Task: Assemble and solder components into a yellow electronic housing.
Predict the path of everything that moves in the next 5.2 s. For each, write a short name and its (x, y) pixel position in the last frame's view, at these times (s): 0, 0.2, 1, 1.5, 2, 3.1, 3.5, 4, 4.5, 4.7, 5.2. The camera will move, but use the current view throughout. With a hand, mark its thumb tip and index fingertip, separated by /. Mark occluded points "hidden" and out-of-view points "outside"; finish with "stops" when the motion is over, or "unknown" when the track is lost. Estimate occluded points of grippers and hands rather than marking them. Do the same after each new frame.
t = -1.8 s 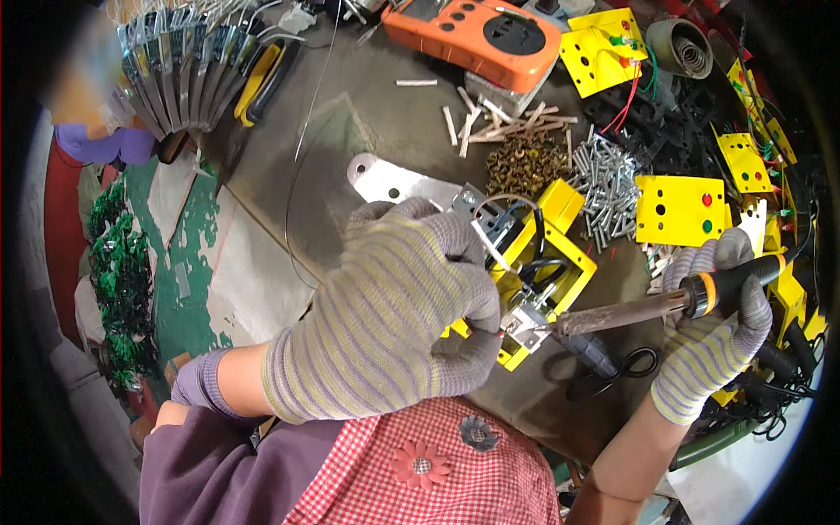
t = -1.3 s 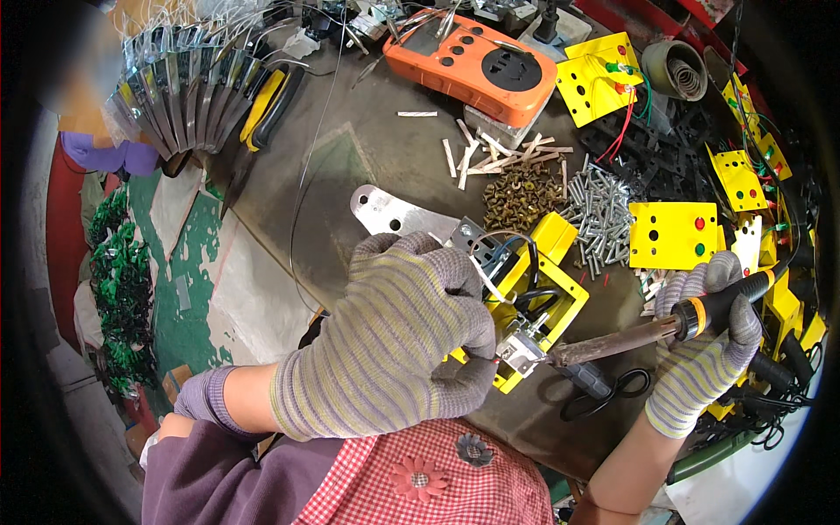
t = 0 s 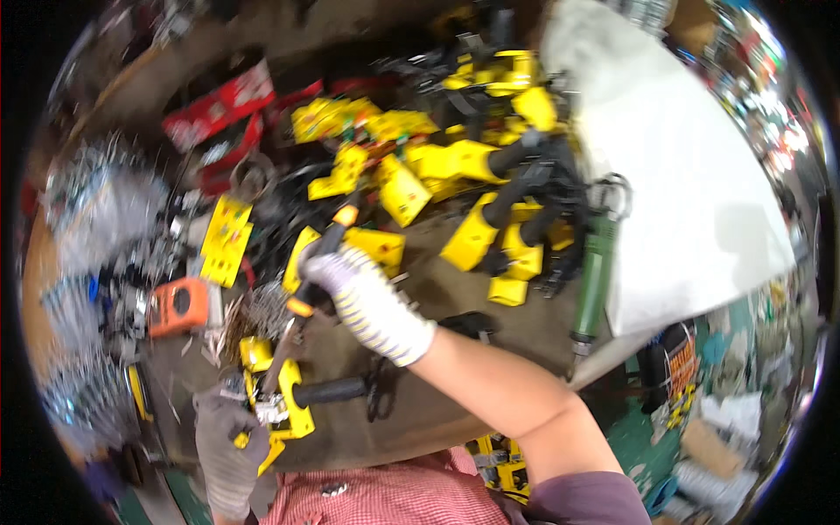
black and orange soldering iron: (303, 299) (296, 290) (304, 290) (367, 256) (364, 304) (361, 312) (356, 312) (366, 274) (246, 349) (249, 343) (269, 336)
thin silver solder wire: hidden hidden hidden (173, 412) (184, 404) (153, 397) (174, 413) stops
short white insulating sleeve: hidden hidden hidden hidden (227, 401) (227, 401) (229, 403) (215, 428) (254, 398) (256, 394) hidden
left hand: (253, 431)/(247, 431) (251, 418)/(246, 420) (256, 425)/(245, 413) (255, 459)/(238, 447) (270, 445)/(259, 438) (224, 435)/(215, 427) (238, 408)/(225, 390) (232, 420)/(218, 414) (275, 410)/(261, 393) (277, 408)/(261, 391) (268, 402)/(253, 387)
right hand: (310, 259)/(303, 273) (298, 252)/(290, 256) (316, 247)/(313, 255) (368, 208)/(355, 212) (361, 253)/(344, 249) (367, 262)/(346, 255) (359, 265)/(342, 259) (382, 233)/(352, 235) (273, 399)/(244, 361) (273, 394)/(246, 356) (282, 375)/(271, 343)

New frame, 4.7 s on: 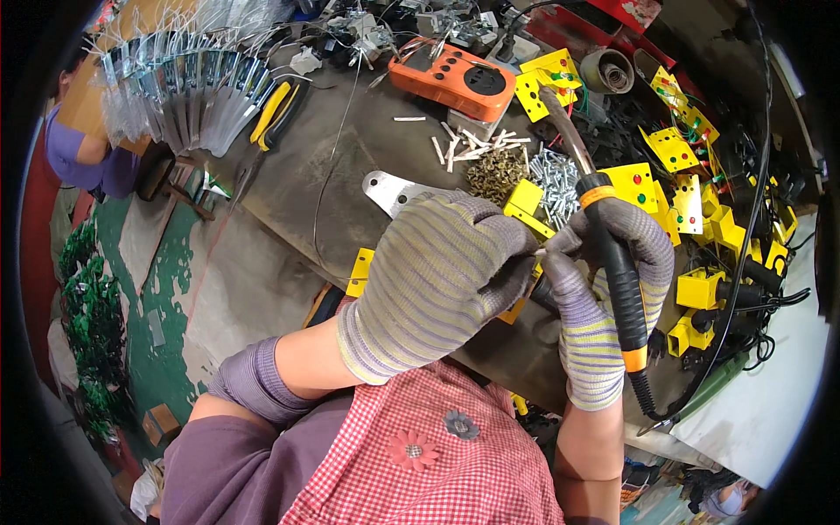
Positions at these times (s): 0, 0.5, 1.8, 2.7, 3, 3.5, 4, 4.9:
black and orange soldering iron: (600, 207) (604, 217) (604, 227) (687, 247) (698, 278) (647, 268) (635, 250) (640, 267)
short white insulating sleeve: (539, 252) hidden (536, 278) hidden hidden hidden hidden hidden
left hand: (510, 275)/(519, 247) (491, 257)/(500, 232) (512, 298)/(518, 265) (467, 335)/(475, 324) (473, 336)/(465, 331) (482, 326)/(471, 324) (494, 332)/(476, 325) (504, 332)/(480, 325)
right hand: (541, 264)/(593, 217) (556, 252)/(608, 226) (544, 281)/(617, 231) (739, 280)/(710, 234) (744, 273)/(717, 238) (706, 211)/(675, 221) (677, 198)/(661, 199) (679, 251)/(673, 198)

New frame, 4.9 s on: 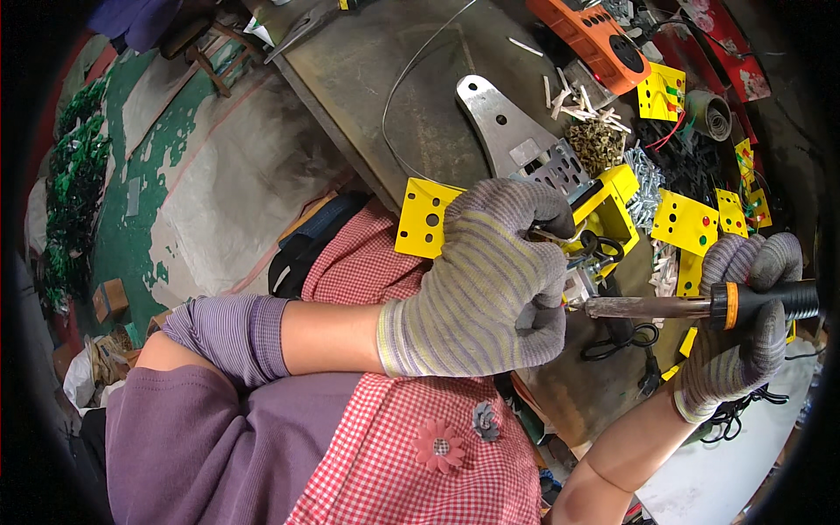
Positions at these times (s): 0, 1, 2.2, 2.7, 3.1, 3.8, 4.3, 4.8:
black and orange soldering iron: (715, 306) (692, 345) (707, 343) (707, 342) (707, 341) (709, 342) (762, 309) (748, 193)
left hand: (551, 317)/(537, 300) (540, 314)/(535, 301) (533, 316)/(527, 304) unknown
right hand: (766, 307)/(755, 258) (740, 358)/(725, 325) (743, 353)/(728, 337) (740, 355)/(732, 331) (741, 346)/(726, 336) (736, 365)/(733, 331) (764, 325)/(764, 294) (743, 186)/(755, 172)

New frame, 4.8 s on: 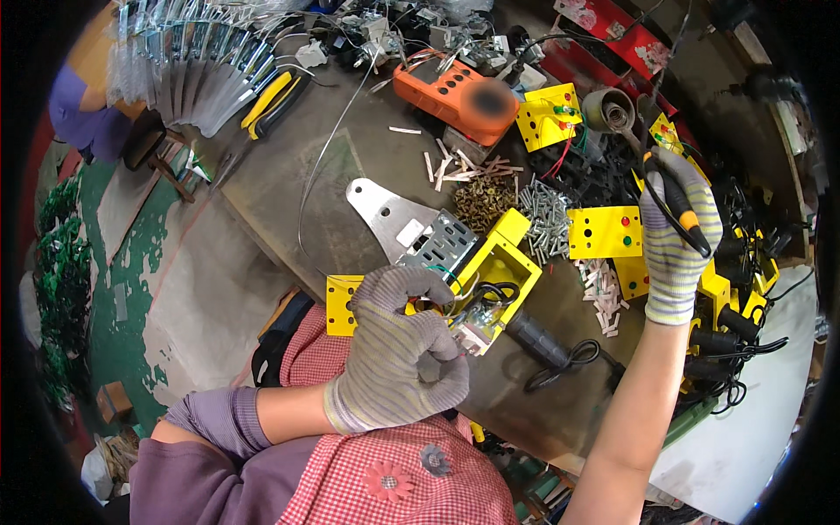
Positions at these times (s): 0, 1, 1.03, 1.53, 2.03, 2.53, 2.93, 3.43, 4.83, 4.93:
black and orange soldering iron: (659, 177) (622, 147) stops
small metal and white thermostat switch: (472, 335) (472, 335) (472, 335) (479, 316) (490, 308) (481, 310) (477, 309) (485, 303) stops
short white insulating sleeve: hidden hidden hidden (446, 325) (469, 324) (459, 323) (457, 320) hidden (469, 319) (468, 318)
left hand: (454, 367)/(441, 360) (446, 358)/(443, 354) (444, 358)/(443, 353) (422, 328)/(435, 305) (440, 338)/(458, 323) (417, 341)/(443, 330) (419, 345)/(453, 332) (434, 333)/(463, 326) (434, 325)/(452, 296) (434, 323)/(456, 299)
right hand: (653, 173)/(663, 152) (638, 196)/(648, 179) (642, 213)/(652, 198) (488, 337)/(506, 311) (487, 330)/(516, 308) (481, 332)/(511, 308) (474, 331)/(502, 306) (473, 332)/(499, 308) (479, 325)/(502, 304) (479, 323)/(500, 302)

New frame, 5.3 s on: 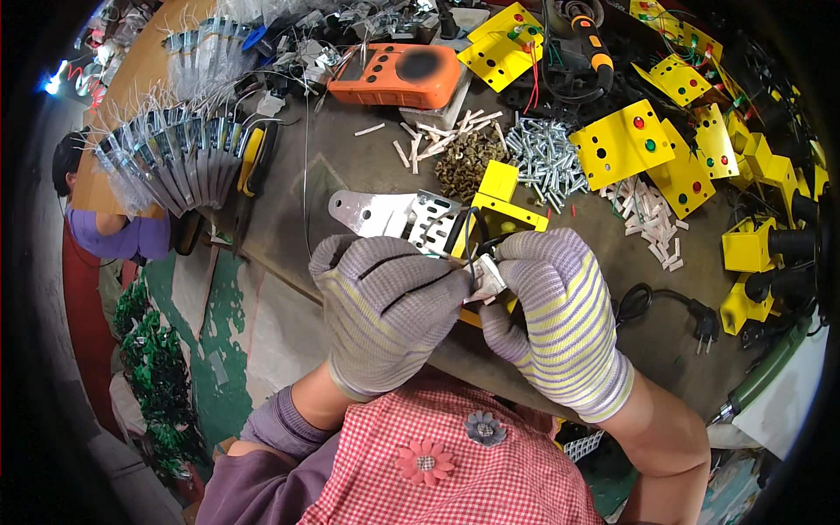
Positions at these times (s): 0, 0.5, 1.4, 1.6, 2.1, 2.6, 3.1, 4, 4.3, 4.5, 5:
yellow housing with metal plate and black handle: (496, 220) (496, 220) (496, 220) (496, 220) (496, 220) (496, 220) (496, 220) (496, 220) (496, 220) (496, 220) (510, 274)
yellow cover plate with indicator lights: (386, 312) (386, 312) (419, 330) (428, 293) (459, 322) (460, 363) (470, 373) (477, 335) (478, 329) (483, 335) (489, 385)
small metal and white thermostat switch: (486, 277) (483, 277) hidden hidden (490, 293) (497, 332) (504, 328) hidden hidden hidden hidden
left hand: (454, 307)/(464, 288) (410, 332)/(402, 275) (459, 326)/(485, 308) (454, 269)/(461, 259) (471, 296)/(517, 257) (456, 337)/(501, 292) (470, 337)/(497, 287) (472, 338)/(524, 287) (476, 341)/(522, 299) (478, 340)/(524, 302) (477, 363)/(533, 350)
right hand: (499, 296)/(498, 270) (499, 308)/(499, 273) (486, 315)/(504, 287) (482, 334)/(486, 311) (457, 348)/(484, 316) (468, 366)/(475, 347) (484, 381)/(507, 329) (514, 334)/(551, 279) (517, 335)/(547, 289) (587, 300)/(574, 240) (589, 326)/(594, 282)

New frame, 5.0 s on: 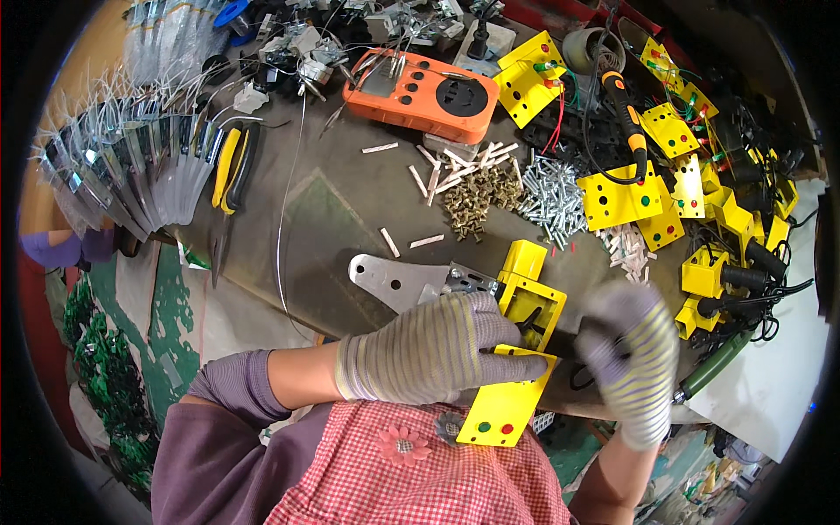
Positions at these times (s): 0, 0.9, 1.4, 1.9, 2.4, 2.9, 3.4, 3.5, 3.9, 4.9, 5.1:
yellow housing with metal plate and black handle: (528, 310) (502, 298) (519, 304) (526, 303) (525, 305) (524, 302) (527, 305) (535, 297) (535, 297) (524, 301) (524, 301)
yellow cover plate with indicator lights: (507, 398) (478, 384) (495, 389) (512, 392) (510, 394) (511, 388) (515, 388) (515, 386) (510, 417) (519, 397) (512, 393)
green electric screwdriver: (715, 362) (715, 362) (750, 419) (701, 283) (706, 311) (696, 447) (708, 470) (712, 471) (711, 476) (657, 483) (656, 489)
small brass screw: hidden hidden hidden hidden (548, 248) (555, 352) (562, 376) (561, 380) (563, 389) (546, 385) (546, 391)
left hand: (485, 377)/(539, 366) (460, 386)/(506, 357) (472, 382)/(521, 358) (495, 385)/(543, 359) (493, 386)/(539, 360) (499, 392)/(541, 356) (487, 388)/(545, 346) (484, 377)/(552, 339) (539, 396)/(563, 372) (503, 435)/(555, 337) (492, 425)/(558, 332)
right hand: (582, 343)/(590, 312) (699, 267)/(714, 244) (747, 417)/(772, 380) (709, 295)/(689, 161) (741, 349)/(731, 191) outside/(771, 431) unknown

